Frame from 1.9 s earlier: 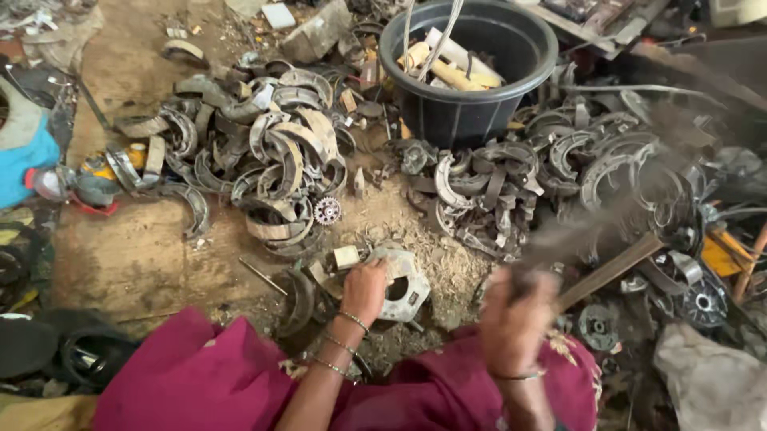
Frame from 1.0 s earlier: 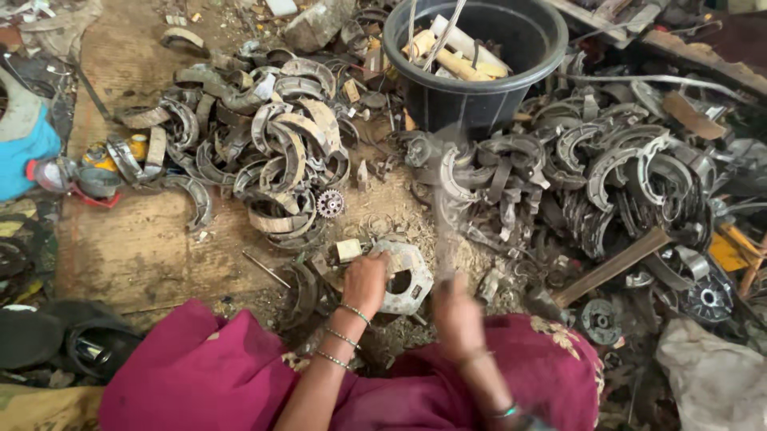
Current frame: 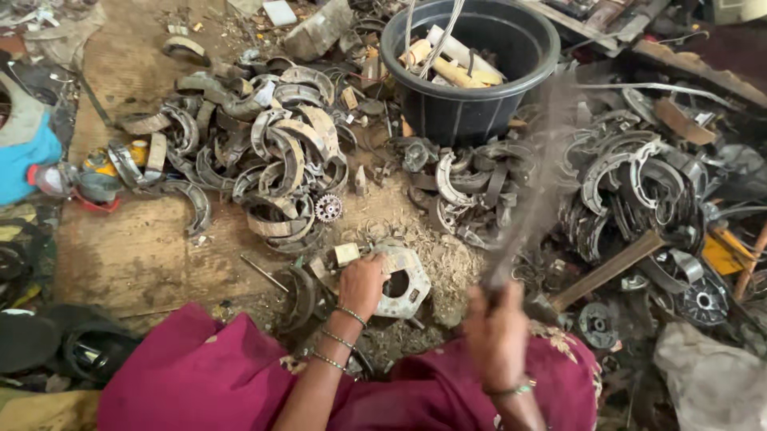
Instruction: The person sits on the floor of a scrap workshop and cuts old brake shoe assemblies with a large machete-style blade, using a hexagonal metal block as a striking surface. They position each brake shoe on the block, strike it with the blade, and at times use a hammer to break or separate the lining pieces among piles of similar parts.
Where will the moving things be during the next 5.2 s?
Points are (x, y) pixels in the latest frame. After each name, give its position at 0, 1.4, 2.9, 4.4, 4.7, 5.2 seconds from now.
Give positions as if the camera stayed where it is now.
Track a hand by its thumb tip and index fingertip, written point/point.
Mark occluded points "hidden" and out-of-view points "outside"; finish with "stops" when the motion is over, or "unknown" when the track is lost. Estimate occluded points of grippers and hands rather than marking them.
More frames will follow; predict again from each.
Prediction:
large curved machete: (533, 204) (460, 240) (392, 263) (598, 233) (404, 266) (436, 215)
left hand: (388, 277)/(383, 260) (377, 275)/(367, 254) (369, 247)/(362, 272) (373, 246)/(367, 268) (376, 246)/(367, 271) (382, 250)/(370, 275)
right hand: (476, 295)/(492, 290) (440, 296)/(450, 293) (408, 325)/(419, 315) (473, 310)/(479, 305) (417, 320)/(424, 307) (422, 301)/(434, 293)

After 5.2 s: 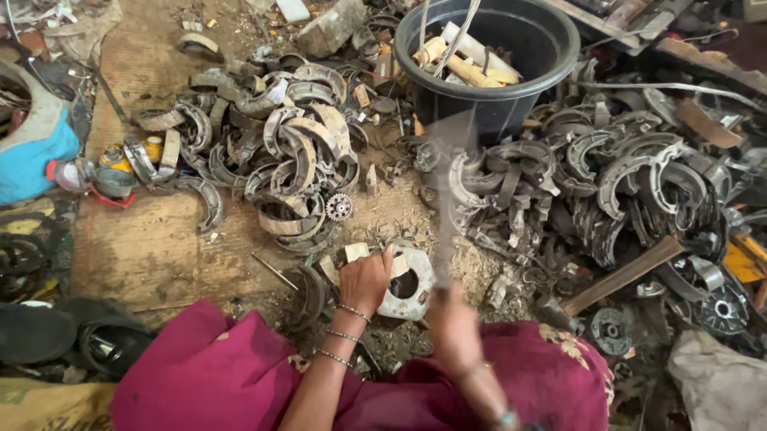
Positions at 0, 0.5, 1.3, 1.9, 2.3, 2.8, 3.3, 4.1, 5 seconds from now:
large curved machete: (447, 215) (627, 221) (397, 258) (395, 262) (464, 240) (570, 229) (563, 228) (414, 254) (415, 256)
curved brake shoe with beige lining: (394, 266) (390, 263) (379, 264) (373, 259) (379, 259) (381, 261) (386, 262) (384, 262) (386, 268)
left hand: (392, 249)/(379, 274) (382, 247)/(373, 273) (370, 242)/(365, 269) (362, 239)/(359, 263) (364, 239)/(360, 265) (368, 240)/(364, 267) (373, 243)/(370, 270) (369, 241)/(365, 269) (374, 249)/(363, 253)
right hand: (431, 301)/(443, 293) (467, 291)/(474, 289) (422, 320)/(430, 313) (418, 328)/(427, 313) (439, 316)/(451, 305) (465, 309)/(477, 303) (469, 316)/(479, 308) (427, 320)/(440, 312) (417, 315)/(430, 302)

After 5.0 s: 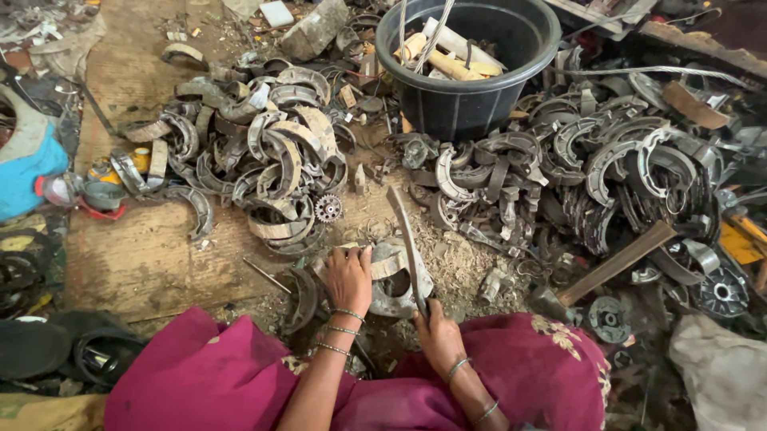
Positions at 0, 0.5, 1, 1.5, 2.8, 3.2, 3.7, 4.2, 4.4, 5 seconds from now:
large curved machete: (411, 254) (396, 253) (428, 243) (443, 237) (415, 255) (550, 206) (646, 269) (572, 203) (474, 216) (445, 218)
left hand: (369, 248)/(359, 253) (381, 274)/(365, 249) (388, 273)/(378, 250) (383, 279)/(378, 256) (383, 278)/(375, 258) (382, 280)/(376, 256) (384, 281)/(378, 259) (380, 282)/(373, 261) (379, 279)/(377, 262) (387, 281)/(378, 267)
right hand: (415, 312)/(428, 299) (403, 315)/(412, 299) (416, 307)/(431, 286) (430, 316)/(442, 306) (421, 300)/(434, 289) (456, 285)/(467, 282) (482, 286)/(491, 279) (479, 279)/(493, 280) (438, 291)/(444, 289) (438, 294)/(445, 284)

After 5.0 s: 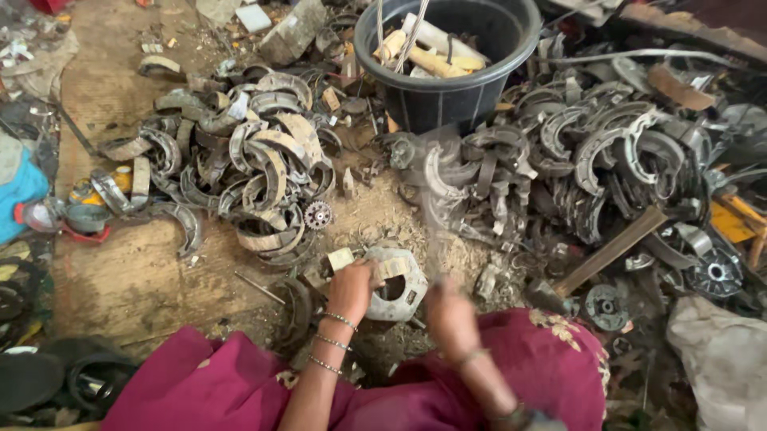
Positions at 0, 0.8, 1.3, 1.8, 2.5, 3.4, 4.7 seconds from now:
large curved machete: (439, 215) (429, 223) (410, 237) (407, 247) (430, 222) (423, 222) (480, 220)
right hand: (436, 292)/(442, 282) (428, 295)/(446, 276) (426, 294)/(440, 278) (422, 300)/(436, 284) (435, 293)/(447, 288) (430, 296)/(442, 289) (466, 300)/(473, 298)

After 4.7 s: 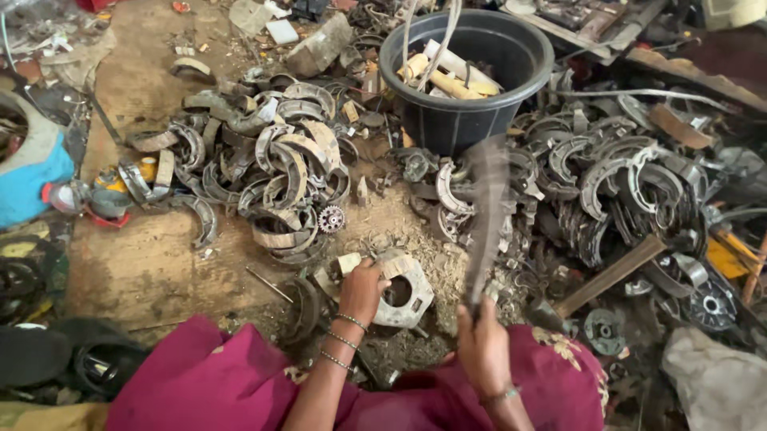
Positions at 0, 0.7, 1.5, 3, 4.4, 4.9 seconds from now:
large curved machete: (484, 237) (622, 245) (456, 240) (474, 237) (414, 272) (428, 248)
curved brake shoe with beige lining: (391, 268) (397, 270) (398, 271) (394, 269) (372, 269) (381, 273)
left hand: (388, 282)/(381, 270) (389, 285)/(385, 273) (384, 281)/(384, 275) (384, 279)/(381, 274) (358, 251)/(356, 273) (367, 256)/(363, 280)
right hand: (465, 315)/(472, 313) (491, 305)/(496, 300) (447, 309)/(455, 303) (456, 307)/(468, 301) (415, 322)/(425, 311) (425, 330)/(437, 319)

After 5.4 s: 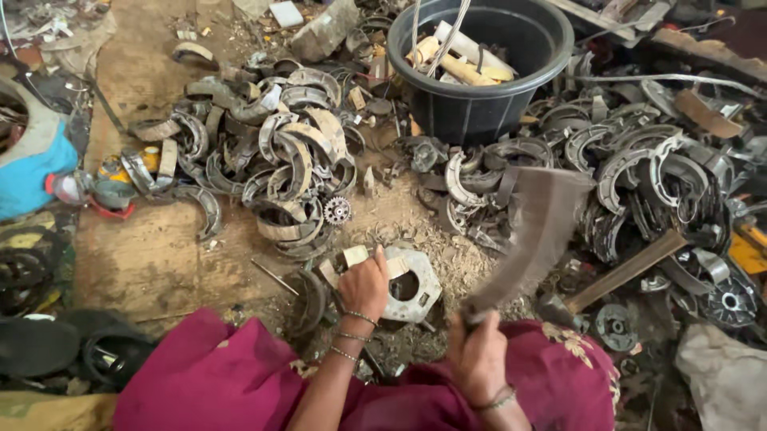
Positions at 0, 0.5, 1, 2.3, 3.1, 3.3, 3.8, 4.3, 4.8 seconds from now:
large curved machete: (527, 251) (632, 262) (541, 214) (649, 299) (411, 265) (462, 220) (431, 239) (408, 263) (429, 246)
left hand: (382, 251)/(377, 277) (386, 251)/(378, 278) (386, 252)/(379, 277) (383, 249)/(378, 275) (378, 249)/(370, 275) (382, 251)/(373, 274) (381, 250)/(371, 275) (376, 250)/(371, 273) (367, 245)/(362, 270)
right hand: (454, 315)/(462, 313) (472, 314)/(479, 314) (472, 301)/(484, 295) (475, 301)/(477, 299) (414, 314)/(430, 304) (450, 303)/(459, 296) (433, 303)/(443, 295) (415, 319)/(427, 309) (430, 325)/(438, 319)

